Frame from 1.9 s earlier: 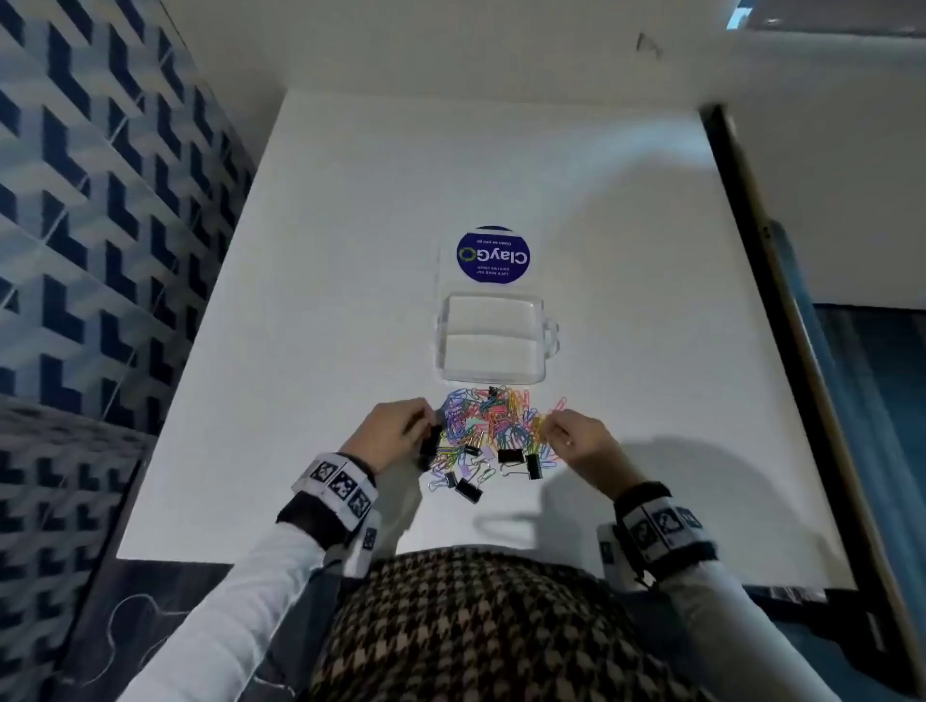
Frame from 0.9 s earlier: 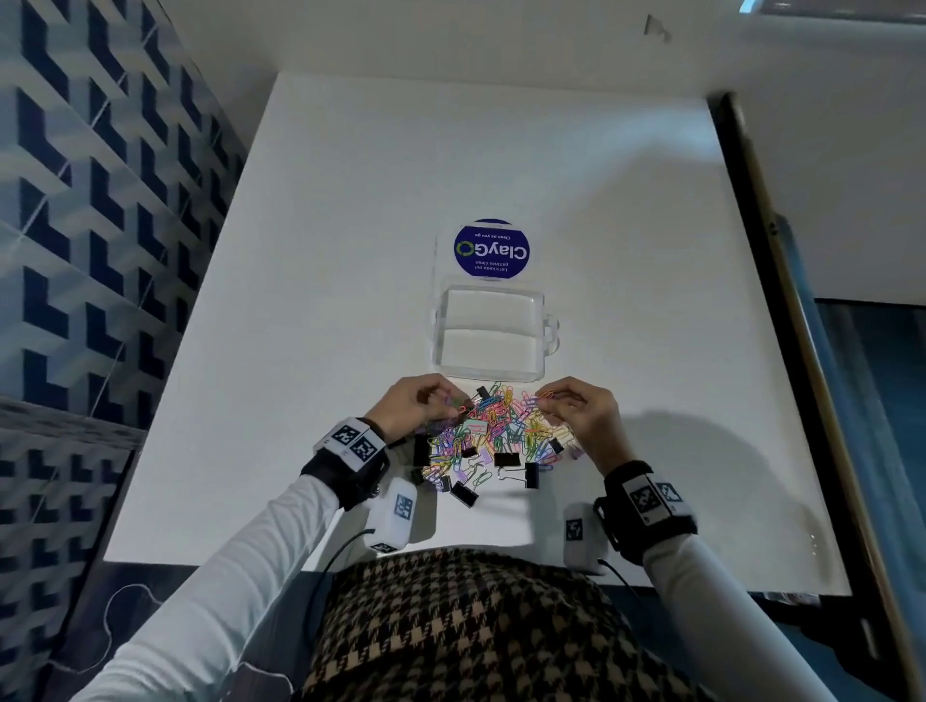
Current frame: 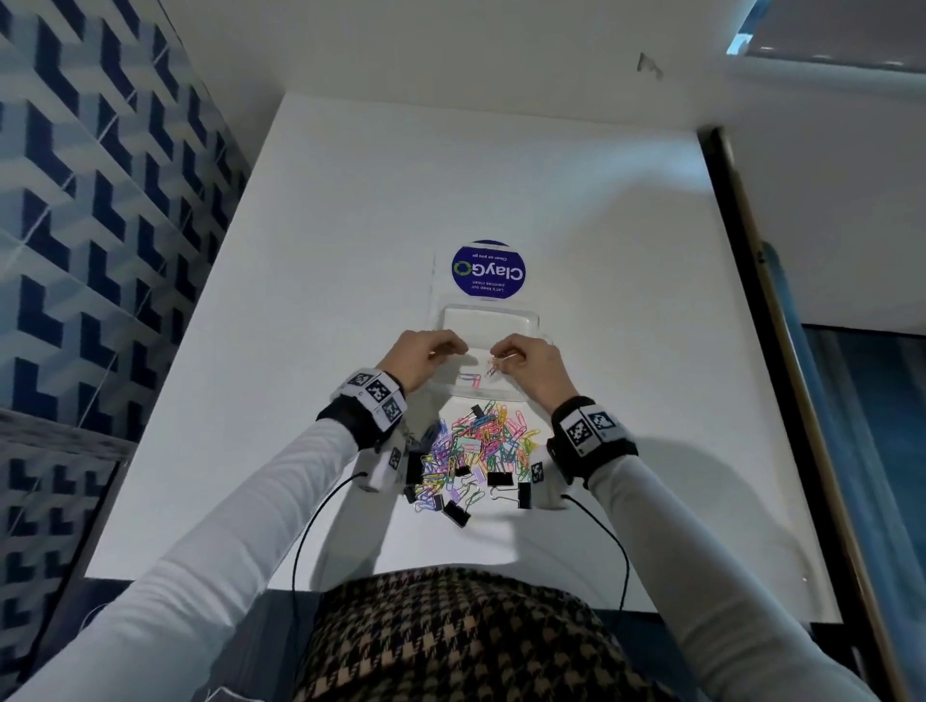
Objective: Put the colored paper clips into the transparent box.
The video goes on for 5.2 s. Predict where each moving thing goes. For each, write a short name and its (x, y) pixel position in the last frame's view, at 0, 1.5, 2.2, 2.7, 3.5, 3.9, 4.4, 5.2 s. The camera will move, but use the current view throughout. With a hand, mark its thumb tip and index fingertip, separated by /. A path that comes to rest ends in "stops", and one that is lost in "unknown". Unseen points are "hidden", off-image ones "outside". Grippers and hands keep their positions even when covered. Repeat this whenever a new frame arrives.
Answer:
black binder clip: (499, 478) (499, 478) (499, 478) (499, 478) (510, 470) (511, 455) stops
left hand: (440, 357)/(460, 353) (435, 415)/(439, 424) (423, 370)/(441, 371) (448, 436)/(451, 427) (415, 435)/(433, 417) (404, 424)/(423, 424) (425, 450)/(438, 428) (432, 464)/(438, 457)
right hand: (504, 365)/(490, 357) (512, 449)/(508, 438) (511, 366)/(517, 359) (516, 442)/(514, 433) (523, 473)/(523, 458) (541, 455)/(539, 453) (536, 411)/(534, 407) (572, 422)/(570, 412)

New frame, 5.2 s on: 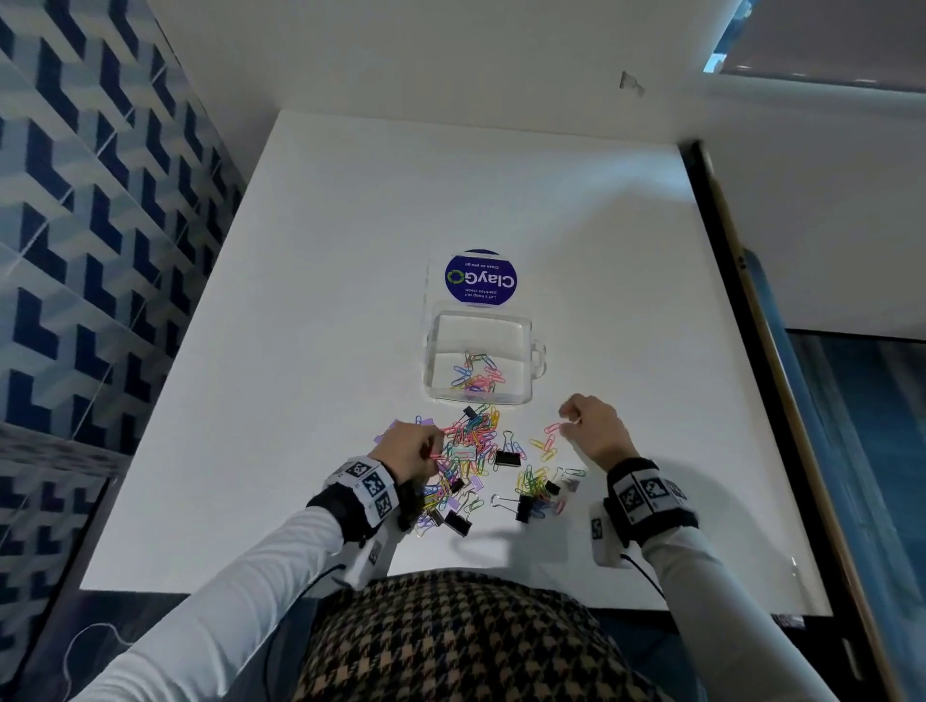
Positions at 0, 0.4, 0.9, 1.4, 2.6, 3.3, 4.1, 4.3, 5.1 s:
left hand: (428, 468)/(434, 460) (444, 397)/(439, 392) (449, 368)/(467, 372) (454, 445)/(477, 439) (430, 382)/(446, 381) (433, 466)/(438, 461) (434, 363)/(447, 356) (404, 392)/(420, 396) (469, 440)/(478, 431)
right hand: (565, 424)/(563, 415) (545, 483)/(535, 441) (549, 466)/(542, 461) (539, 467)/(531, 458) (504, 400)/(490, 404) (495, 449)/(494, 448) (500, 359)/(505, 351) (503, 369)/(493, 362) (506, 441)/(503, 439)

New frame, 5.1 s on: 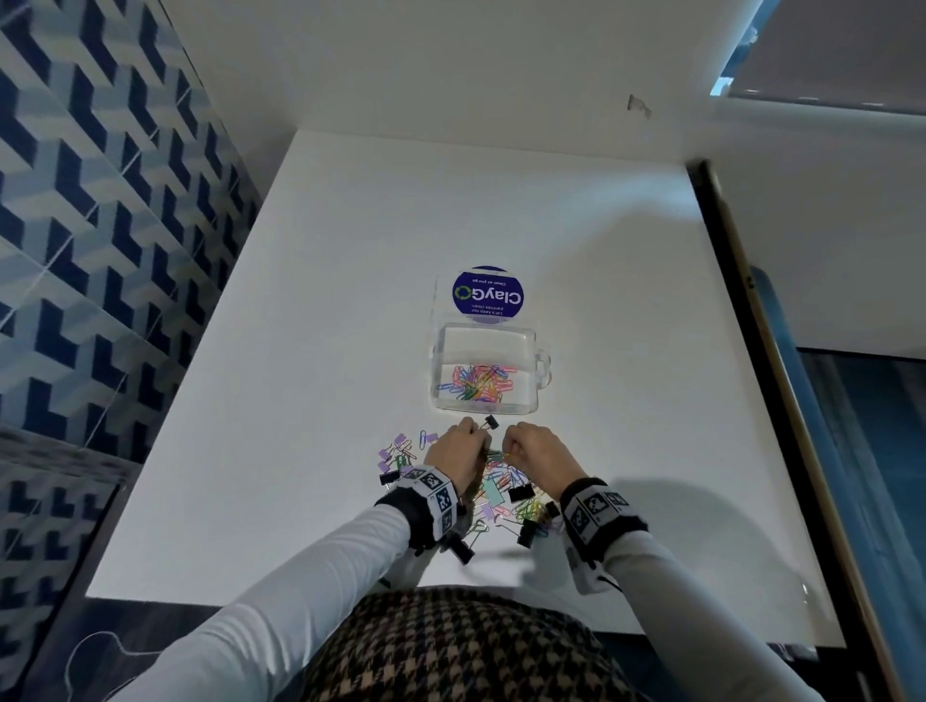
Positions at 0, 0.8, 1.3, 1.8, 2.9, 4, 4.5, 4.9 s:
left hand: (473, 456)/(483, 447) (450, 377)/(461, 365) (371, 406)/(391, 414) (458, 465)/(471, 437) (466, 362)/(474, 354) (434, 475)/(455, 479) (452, 430)/(450, 422) (465, 369)/(465, 360)
right hand: (510, 458)/(507, 456) (510, 373)/(515, 367) (499, 421)/(488, 417) (506, 463)/(496, 452) (504, 365)/(502, 360) (499, 474)/(483, 482) (514, 480)/(497, 465) (508, 488)/(511, 486)

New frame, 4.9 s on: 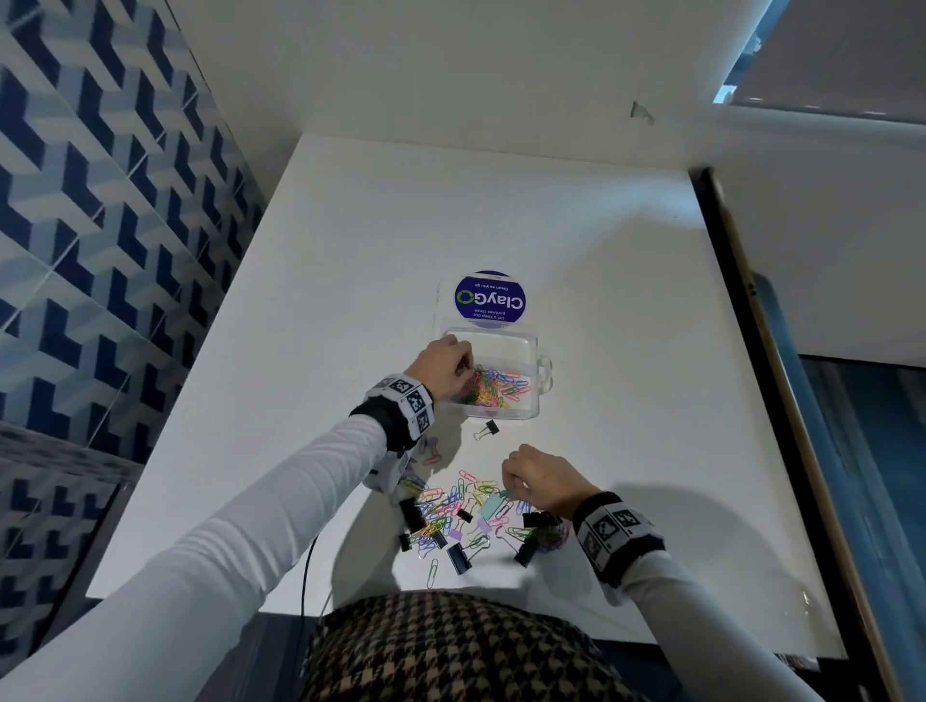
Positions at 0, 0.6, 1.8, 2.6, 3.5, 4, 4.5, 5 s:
black binder clip: (538, 520) (538, 520) (538, 520) (538, 520) (538, 520) (547, 506) (497, 474) (497, 474)
left hand: (467, 374)/(466, 365) (418, 457)/(425, 460) (425, 489)/(427, 487) (444, 466)/(442, 462) (501, 501)/(517, 473) (480, 480)/(492, 466) (471, 487)/(479, 463) (459, 463)/(470, 461)
right hand: (508, 493)/(511, 491) (505, 384)/(507, 377) (469, 499)/(469, 494) (508, 434)/(511, 428) (540, 516)/(555, 484) (548, 490)/(545, 477) (540, 458)/(540, 445) (547, 456)/(545, 451)

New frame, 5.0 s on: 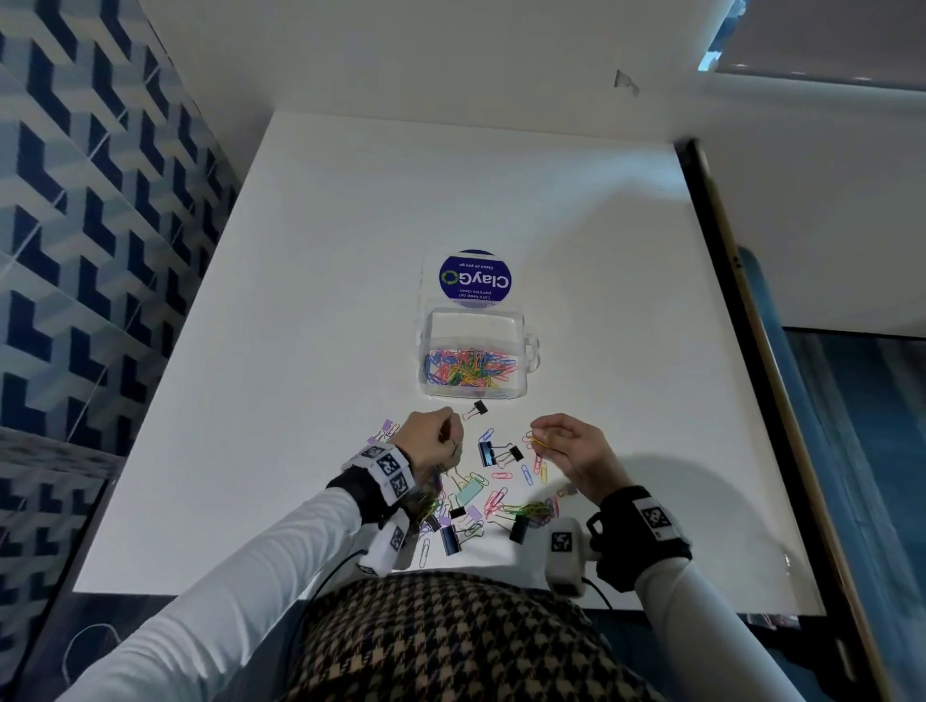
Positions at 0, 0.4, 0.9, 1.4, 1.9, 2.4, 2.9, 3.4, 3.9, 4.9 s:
large black binder clip: hidden hidden hidden (399, 511) (399, 511) (399, 511) (399, 511) (399, 511) (399, 511) (378, 467)
left hand: (448, 444)/(458, 442) (437, 434)/(450, 445) (446, 419)/(453, 420) (446, 347)/(461, 335) (448, 436)/(463, 433) (436, 434)/(450, 436) (426, 468)/(444, 460) (428, 466)/(432, 459) (446, 351)/(452, 339) (381, 474)/(384, 454)
right hand: (535, 433)/(533, 429) (524, 436)/(521, 429) (528, 430)/(524, 421) (509, 357)/(493, 354) (533, 477)/(545, 448) (533, 467)/(530, 461) (548, 462)/(543, 462) (512, 395)/(520, 389) (495, 354)/(481, 352) (496, 453)/(474, 435)

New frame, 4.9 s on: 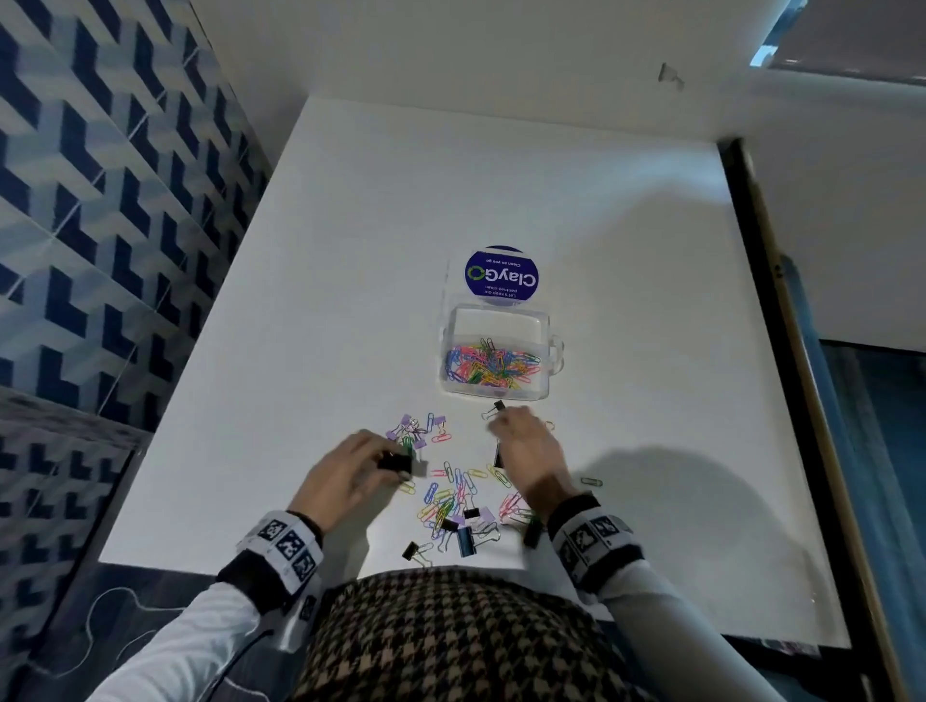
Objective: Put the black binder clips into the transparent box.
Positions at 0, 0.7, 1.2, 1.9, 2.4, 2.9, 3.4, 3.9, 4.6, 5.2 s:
large black binder clip: (395, 462) (388, 433) (385, 433) (385, 433) (385, 433) (385, 433) (388, 439) (365, 437) stops
bunch of colored paper clips: hidden hidden hidden (434, 455) (490, 350) hidden hidden hidden hidden hidden
bunch of colored paper clips: hidden hidden hidden (489, 462) (528, 381) (506, 368) hidden hidden hidden hidden
left hand: (399, 470)/(402, 450) (385, 430)/(396, 422) (435, 503)/(444, 470) (428, 463)/(428, 455) (487, 349)/(487, 342) (390, 379)/(397, 388) (389, 430)/(390, 412) (343, 393)/(351, 389) (436, 458)/(434, 455) (432, 488)/(441, 482)
right hand: (514, 455)/(492, 436) (482, 480)/(450, 453) (465, 479)/(457, 462) (483, 468)/(491, 464) (529, 375)/(536, 372) (514, 376)/(504, 373) (411, 442)/(428, 404) (436, 429)/(432, 427) (491, 481)/(497, 478) (475, 478)/(466, 469)

